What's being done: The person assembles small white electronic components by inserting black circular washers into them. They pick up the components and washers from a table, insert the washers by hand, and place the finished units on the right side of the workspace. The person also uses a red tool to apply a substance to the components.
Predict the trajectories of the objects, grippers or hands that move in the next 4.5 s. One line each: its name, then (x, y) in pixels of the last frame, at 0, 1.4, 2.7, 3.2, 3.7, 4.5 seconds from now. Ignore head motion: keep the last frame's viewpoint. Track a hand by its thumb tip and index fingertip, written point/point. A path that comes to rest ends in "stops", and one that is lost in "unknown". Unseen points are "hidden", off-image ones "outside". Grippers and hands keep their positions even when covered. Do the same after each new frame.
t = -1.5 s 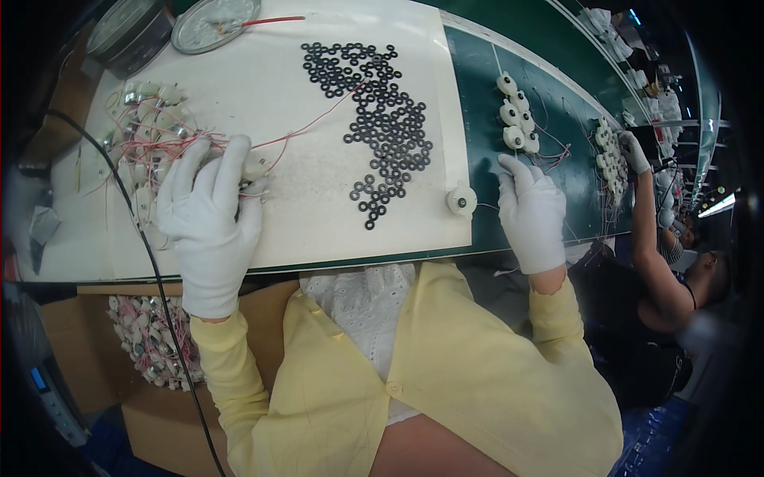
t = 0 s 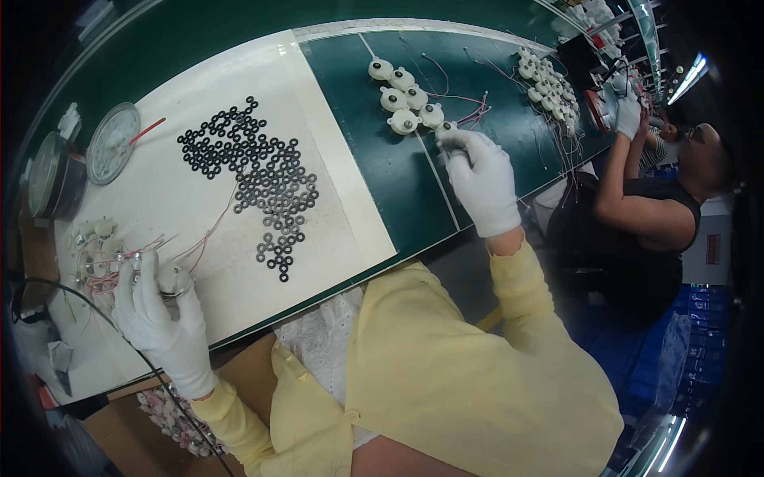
white round component with wires: (446, 134) hidden (424, 135) stops
white round component with wires: (171, 280) (139, 312) (259, 197) (373, 230) (344, 224) (343, 233)
left hand: (168, 279)/(145, 252) (142, 299)/(101, 282) (257, 358)/(256, 344) (138, 284)/(123, 276) (142, 279)/(129, 275) (153, 282)/(139, 268)
right hand: (455, 150)/(444, 139) (394, 191)/(406, 134) (298, 149)/(191, 185) (364, 238)/(347, 201) (353, 223)/(333, 204) (345, 223)/(332, 211)

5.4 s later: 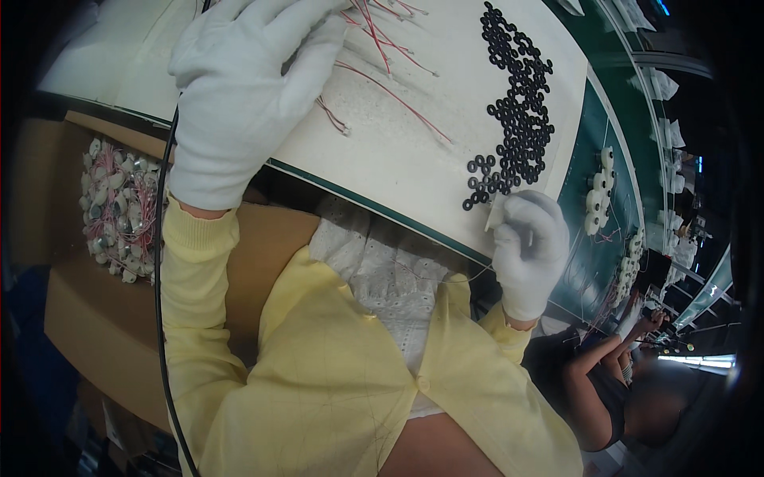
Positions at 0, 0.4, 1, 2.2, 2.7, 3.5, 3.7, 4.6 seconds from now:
white round component with wires: (498, 213) (487, 214) (502, 240) (526, 221) (519, 221) (538, 236) (546, 237) (594, 238)
left hand: (329, 29)/outside (336, 29)/outside (331, 33)/outside (319, 33)/(334, 2) (313, 31)/outside (305, 34)/outside (298, 39)/outside (308, 40)/outside
right hand: (498, 226)/(510, 205) (492, 220)/(496, 205) (507, 243)/(509, 233) (529, 229)/(533, 207) (519, 232)/(526, 217) (557, 231)/(561, 220) (527, 241)/(551, 226) (562, 285)/(579, 276)

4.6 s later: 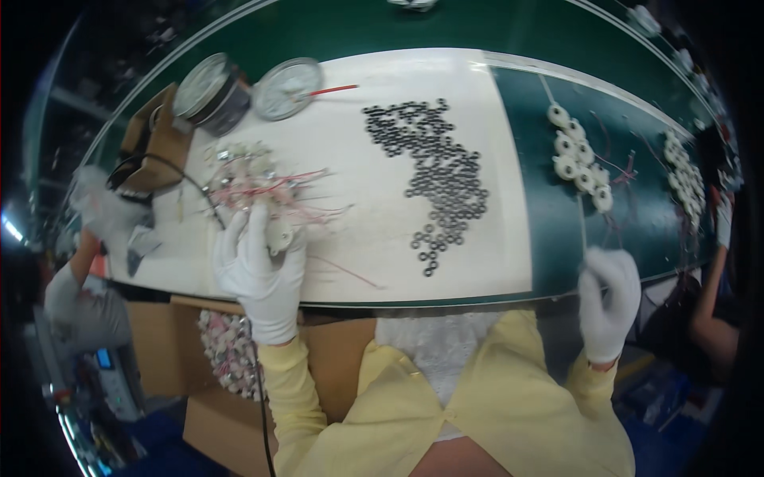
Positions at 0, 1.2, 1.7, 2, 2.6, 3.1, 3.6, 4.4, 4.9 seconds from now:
white round component with wires: (278, 234) (395, 256) (385, 258) (392, 264) (405, 260) (402, 267) (433, 326) (624, 195) (618, 192)
left hand: (288, 228)/(259, 201) (381, 247)/(377, 235) (370, 248)/(368, 237) (382, 262)/(377, 243) (393, 262)/(390, 244) (397, 270)/(388, 253) (389, 288)/(394, 255) (235, 252)/(219, 236) (245, 253)/(234, 239)
right hand: (578, 273)/(582, 257) (625, 275)/(613, 247) (625, 284)/(613, 257) (621, 288)/(607, 262) (616, 288)/(606, 261) (615, 277)/(605, 251) (430, 344)/(425, 284) (608, 210)/(611, 175) (632, 283)/(637, 241)

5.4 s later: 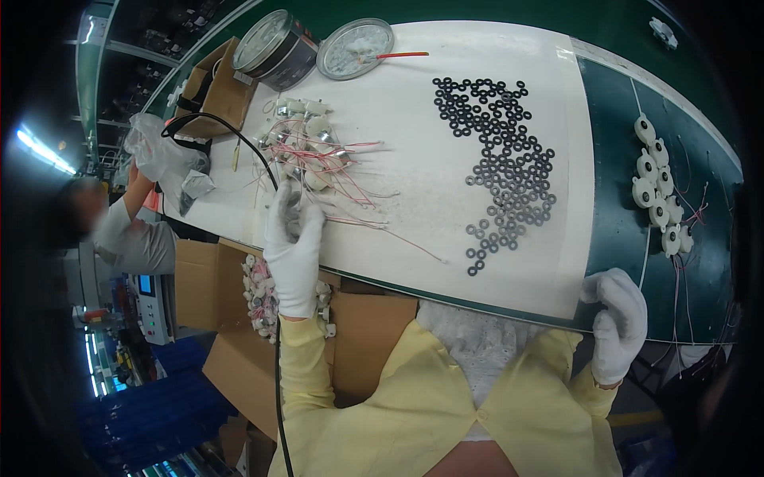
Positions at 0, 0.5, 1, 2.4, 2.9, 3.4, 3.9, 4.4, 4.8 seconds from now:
white round component with wires: (298, 215) (342, 243) (190, 299) (399, 239) (427, 240) (425, 256) (453, 228) (450, 232) (436, 249)
left hand: (308, 210)/(288, 184) (345, 233)/(333, 211) (170, 314)/(135, 246) (397, 241)/(401, 210) (421, 226)/(426, 215) (419, 245)/(418, 234) (443, 227)/(455, 210) (432, 234)/(451, 217) (423, 251)/(441, 237)
right hand: (591, 322)/(597, 282) (582, 326)/(586, 287) (578, 329)/(582, 295) (565, 338)/(570, 306) (561, 342)/(563, 314) stops

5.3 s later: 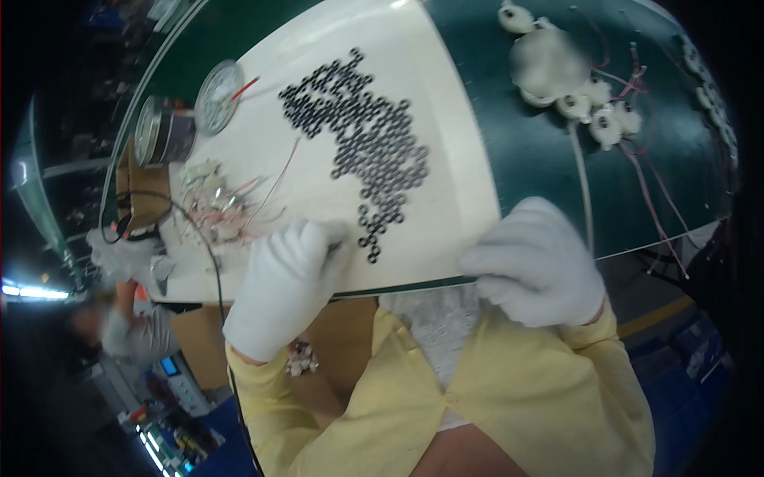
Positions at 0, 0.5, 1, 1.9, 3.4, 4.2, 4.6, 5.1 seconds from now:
white round component with wires: (338, 248) (339, 303) (579, 250) (630, 148) stops
left hand: (336, 249)/(333, 237) (302, 307)/(313, 250) (389, 330)/(402, 293) (261, 276)/(254, 271) (188, 156)/(190, 142) (199, 186)/(188, 165) (148, 370)/(125, 316) (234, 216)/(199, 197)
right hand: (481, 287)/(468, 261) (357, 335)/(324, 253) (550, 274)/(563, 190) (665, 174)/(674, 147) (656, 173)/(657, 148) (649, 174)/(650, 147) (654, 176)/(654, 149) (651, 168)/(651, 142)

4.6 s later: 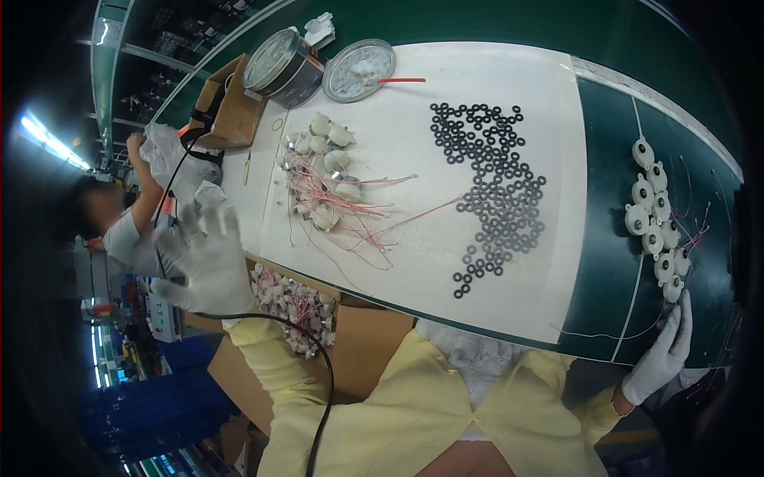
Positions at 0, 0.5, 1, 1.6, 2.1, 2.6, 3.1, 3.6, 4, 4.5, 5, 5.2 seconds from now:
white round component with wires: hidden hidden hidden hidden hidden hidden (300, 198) (302, 198) (304, 197) (291, 195) (165, 230) (166, 311)
left hand: (156, 295)/(161, 231) (323, 189)/(294, 153) (367, 287)/(375, 274) (299, 331)/(300, 345) (143, 420)/(167, 432) (297, 188)/(288, 190) (311, 189)/(302, 186) (311, 197)/(305, 185) (313, 195)/(308, 184) (295, 198)/(287, 179) (151, 243)/(153, 229) (136, 315)/(144, 279)
right hand: (676, 313)/(685, 292) (677, 306)/(686, 285) (676, 305)/(684, 284) (676, 302)/(684, 280) (678, 298)/(685, 277) (675, 291)/(679, 271) (671, 294)/(675, 274) (670, 295)/(676, 276) (669, 294)/(675, 275) (669, 297)/(676, 277) stops

